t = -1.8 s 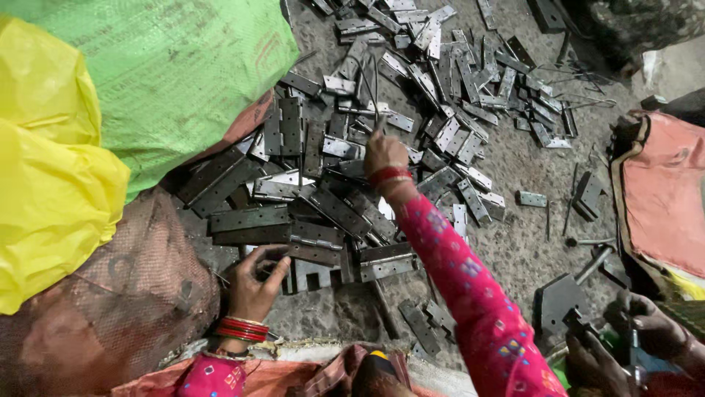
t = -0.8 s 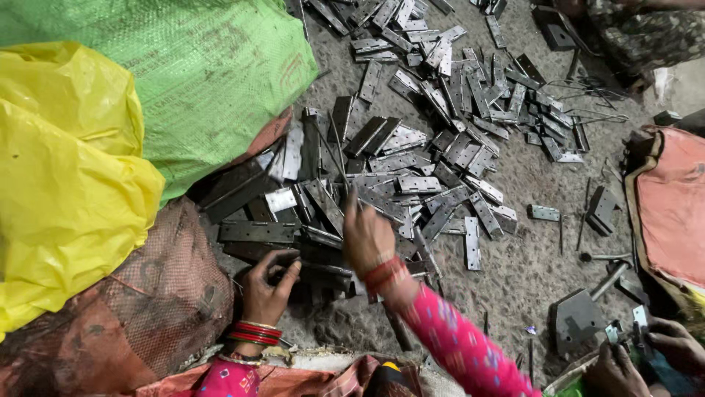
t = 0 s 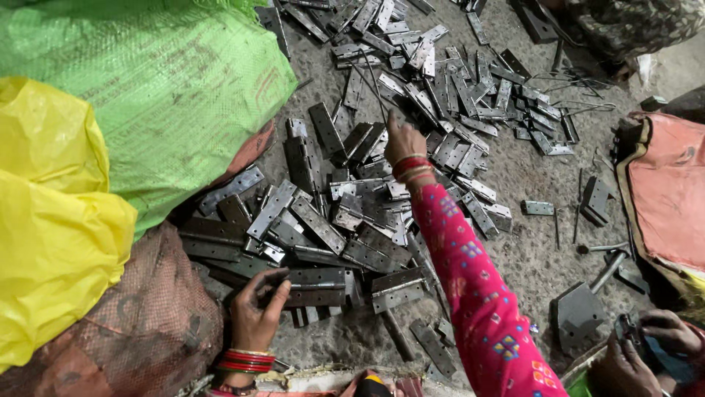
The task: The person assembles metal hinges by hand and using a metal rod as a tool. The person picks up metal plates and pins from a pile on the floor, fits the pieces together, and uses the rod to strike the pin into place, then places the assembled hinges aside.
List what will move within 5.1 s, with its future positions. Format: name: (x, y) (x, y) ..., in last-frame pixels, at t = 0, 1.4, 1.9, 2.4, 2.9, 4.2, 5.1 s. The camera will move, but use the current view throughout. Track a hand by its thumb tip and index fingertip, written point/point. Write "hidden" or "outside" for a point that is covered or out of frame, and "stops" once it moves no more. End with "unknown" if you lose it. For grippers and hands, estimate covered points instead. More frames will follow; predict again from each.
bent wire hook: (372, 88) (468, 209) (520, 258) (438, 103) (473, 257) (430, 242) (379, 110)
left hand: (287, 283)/(285, 272) (296, 287)/(294, 274) (299, 285)/(296, 272) (294, 285)/(291, 273) (302, 284)/(300, 270) stops
right hand: (397, 146)/(394, 112) (480, 273)/(484, 256) (499, 325)/(525, 301) (456, 153)/(456, 122) (499, 345)/(498, 299) (458, 336)/(464, 286) (390, 170)/(402, 138)

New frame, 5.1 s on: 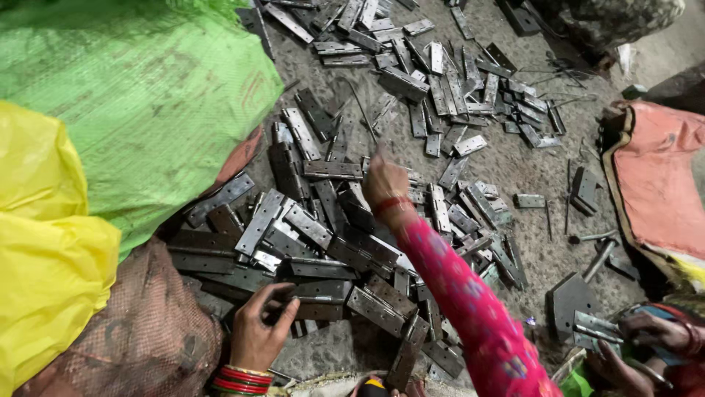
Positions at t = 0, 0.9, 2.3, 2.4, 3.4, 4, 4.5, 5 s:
bent wire hook: (362, 112) (398, 118) (321, 256) (337, 269) (450, 295) (470, 310) stops
stack of metal hinges: (317, 300) (314, 301) (304, 312) (303, 327) (303, 313) (301, 318) (303, 315) (274, 309)
left hand: (296, 301)/(289, 288) (294, 304)/(287, 290) (281, 297)/(275, 282) (278, 296)/(273, 282) (283, 288)/(280, 279) (294, 296)/(291, 287) (322, 338)/(314, 288) (267, 294)/(259, 286)
right hand: (376, 174)/(387, 141) (415, 173)/(420, 140) (375, 323)/(372, 276) (392, 324)/(390, 278) (453, 330)/(467, 294) (413, 335)/(427, 329) (409, 328)/(413, 325) (427, 303)/(430, 296)

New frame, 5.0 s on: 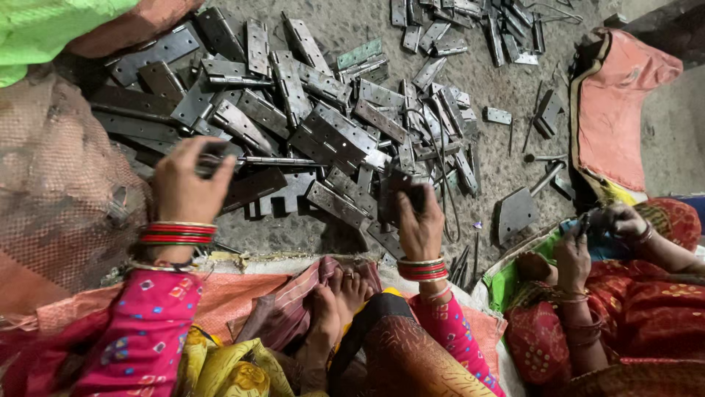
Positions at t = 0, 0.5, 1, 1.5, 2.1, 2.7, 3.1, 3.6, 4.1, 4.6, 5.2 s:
stack of metal hinges: (237, 176) (269, 186) (246, 180) (205, 177) (251, 177) (273, 192) (270, 193) (268, 190) (280, 202) (261, 192) (250, 191)
dark folded metal hinge: (397, 196) (378, 190) (377, 176) hidden hidden hidden hidden hidden hidden hidden hidden
steel hinge: (335, 205) (335, 205) (321, 204) (307, 202) (353, 204) (320, 214) (313, 205) (321, 211) hidden hidden hidden
steel hinge: (350, 190) (350, 190) (350, 190) (350, 190) (350, 190) (350, 190) (350, 190) (350, 190) (355, 189) (369, 194) hidden
left hand: (230, 158)/(221, 147) (270, 171)/(271, 158) (242, 160)/(254, 149) (211, 161)/(215, 147) (263, 168)/(260, 157) (305, 194)/(299, 182) (298, 190)/(290, 178) (292, 189)/(283, 168) (293, 186)/(289, 175) (274, 175)/(273, 163) (247, 164)/(258, 158)
right hand: (401, 194)/(404, 189) (352, 201)/(369, 176) (376, 202)/(384, 188) (323, 220)/(327, 197) (347, 226)/(357, 214) (321, 229)/(333, 211) (328, 219)/(323, 215) (349, 203)/(332, 210) (356, 205)/(375, 182) (364, 206)/(371, 199) (309, 178)/(306, 161)

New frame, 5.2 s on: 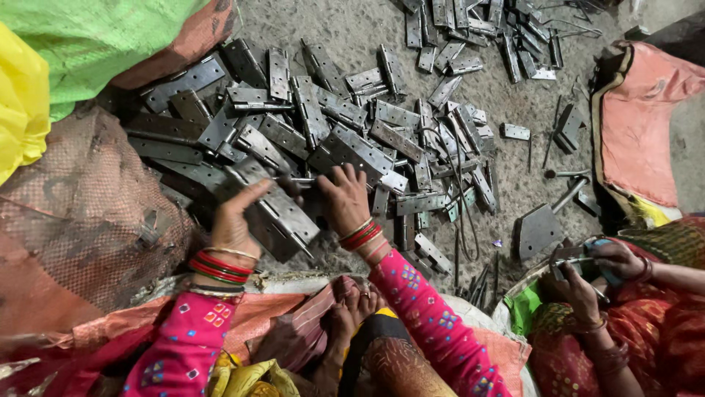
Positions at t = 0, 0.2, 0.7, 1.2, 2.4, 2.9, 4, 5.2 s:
thick metal rod: (360, 229) (360, 229) (360, 229) (360, 229) hidden hidden (386, 228) (342, 208)
stack of metal hinges: (268, 210) (236, 195) (282, 213) (266, 199) (219, 182) (291, 210) (331, 201) (324, 207)
wide steel hinge: (349, 157) (351, 154) (342, 162) (359, 159) (306, 212) hidden hidden hidden
left hand: (265, 184)/(274, 179) (228, 169)/(233, 162) (284, 191)/(291, 185) (262, 182)/(267, 174) (206, 169)/(213, 141) (269, 188)/(287, 180) (348, 211)/(332, 179) (346, 212)/(331, 180)
right hand: (323, 194)/(320, 179) (336, 179)/(342, 173) (350, 163)/(356, 157) (367, 172)/(375, 174) (319, 220)/(318, 210) (350, 202)/(350, 199) (607, 242)/(619, 232) (380, 255)/(386, 256)

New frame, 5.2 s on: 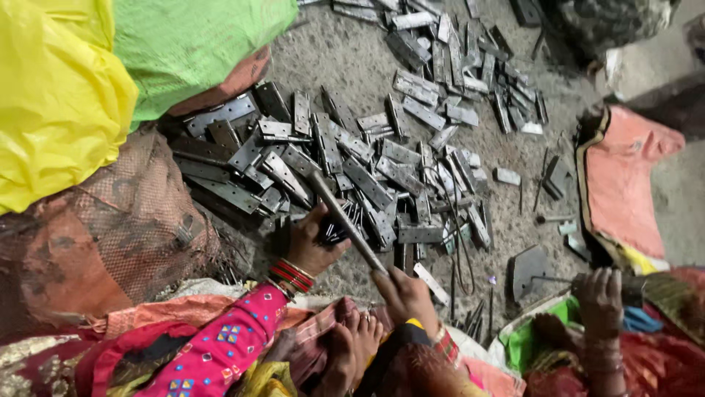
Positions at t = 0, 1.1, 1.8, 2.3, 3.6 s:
thick metal rod: (349, 226) (360, 227) (368, 216) (406, 198) (365, 237)
right hand: (381, 273)/(387, 276) (383, 278)/(387, 281) (395, 278)/(391, 283) (412, 265)/(403, 271) (380, 274)/(392, 276)

